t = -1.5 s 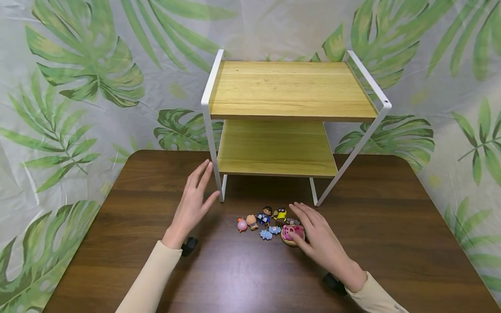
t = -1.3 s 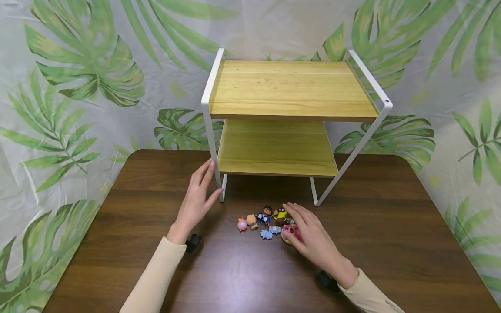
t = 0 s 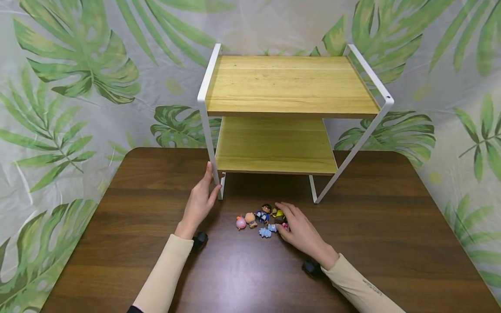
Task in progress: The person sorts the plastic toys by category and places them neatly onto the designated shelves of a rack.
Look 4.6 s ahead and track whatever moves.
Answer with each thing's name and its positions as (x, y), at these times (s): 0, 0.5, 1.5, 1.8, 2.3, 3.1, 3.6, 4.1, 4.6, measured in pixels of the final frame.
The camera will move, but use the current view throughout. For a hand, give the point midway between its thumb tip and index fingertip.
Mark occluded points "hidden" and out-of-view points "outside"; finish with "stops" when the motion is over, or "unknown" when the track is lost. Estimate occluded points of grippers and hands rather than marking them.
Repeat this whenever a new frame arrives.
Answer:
yellow minion toy: (279, 214) (277, 217) (274, 211) (273, 208) (271, 205) (262, 187) (257, 178) (250, 171) (245, 165)
right hand: (279, 214) (278, 215) (275, 211) (275, 208) (273, 205) (265, 188) (259, 179) (253, 172) (249, 166)

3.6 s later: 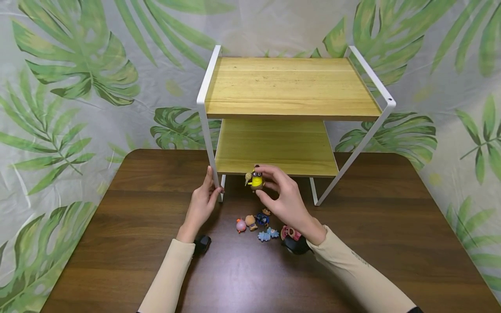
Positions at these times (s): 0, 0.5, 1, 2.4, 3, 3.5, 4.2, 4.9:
yellow minion toy: (257, 181) (250, 174) (245, 168) (234, 155) stops
right hand: (259, 181) (253, 174) (249, 168) (236, 153) (233, 152) (233, 153) (245, 154) (264, 168)

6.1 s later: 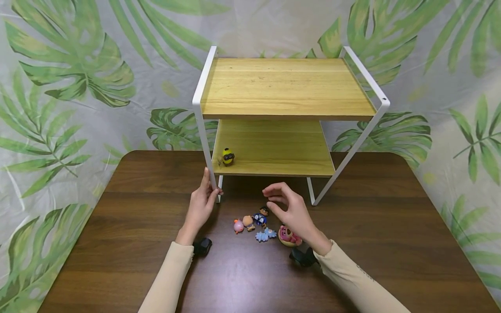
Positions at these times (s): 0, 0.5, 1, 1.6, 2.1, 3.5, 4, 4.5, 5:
toy man figure in blue jacket: (261, 217) (261, 217) (261, 217) (260, 217) (261, 216) (260, 206) (260, 202) (261, 191) (260, 181)
right hand: (269, 197) (267, 205) (264, 212) (262, 216) (262, 216) (263, 204) (265, 200) (265, 188) (264, 179)

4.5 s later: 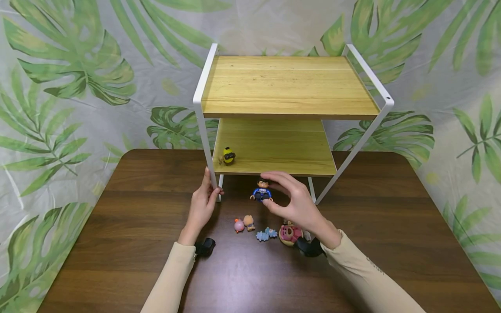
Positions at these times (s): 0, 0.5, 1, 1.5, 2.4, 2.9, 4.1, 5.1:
toy man figure in blue jacket: (262, 191) (262, 181) (260, 171) (257, 164) (253, 156) stops
right hand: (266, 188) (265, 179) (264, 169) (261, 162) (255, 153) (253, 151) (255, 149) (272, 164)

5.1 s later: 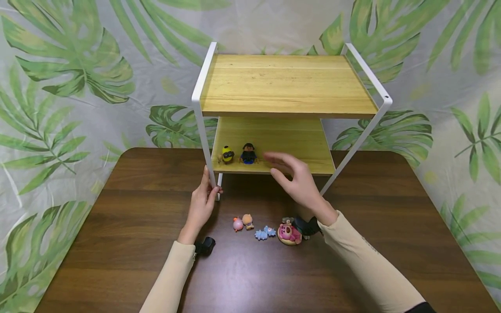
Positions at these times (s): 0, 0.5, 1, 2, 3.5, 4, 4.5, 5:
small round pink toy with orange top: (237, 224) (237, 224) (237, 224) (237, 224) (238, 223) (239, 219) (244, 211) (250, 203)
right hand: (271, 163) (269, 178) (264, 193) (248, 215) (240, 222) (241, 217) (245, 210) (253, 204)

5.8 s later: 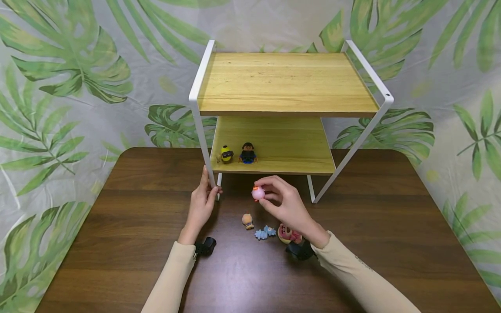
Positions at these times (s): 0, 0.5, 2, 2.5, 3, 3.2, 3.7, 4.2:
small round pink toy with orange top: (258, 192) (262, 188) (270, 164) (271, 160) (271, 158) stops
right hand: (260, 192) (264, 187) (272, 163) (272, 157) (272, 155) stops

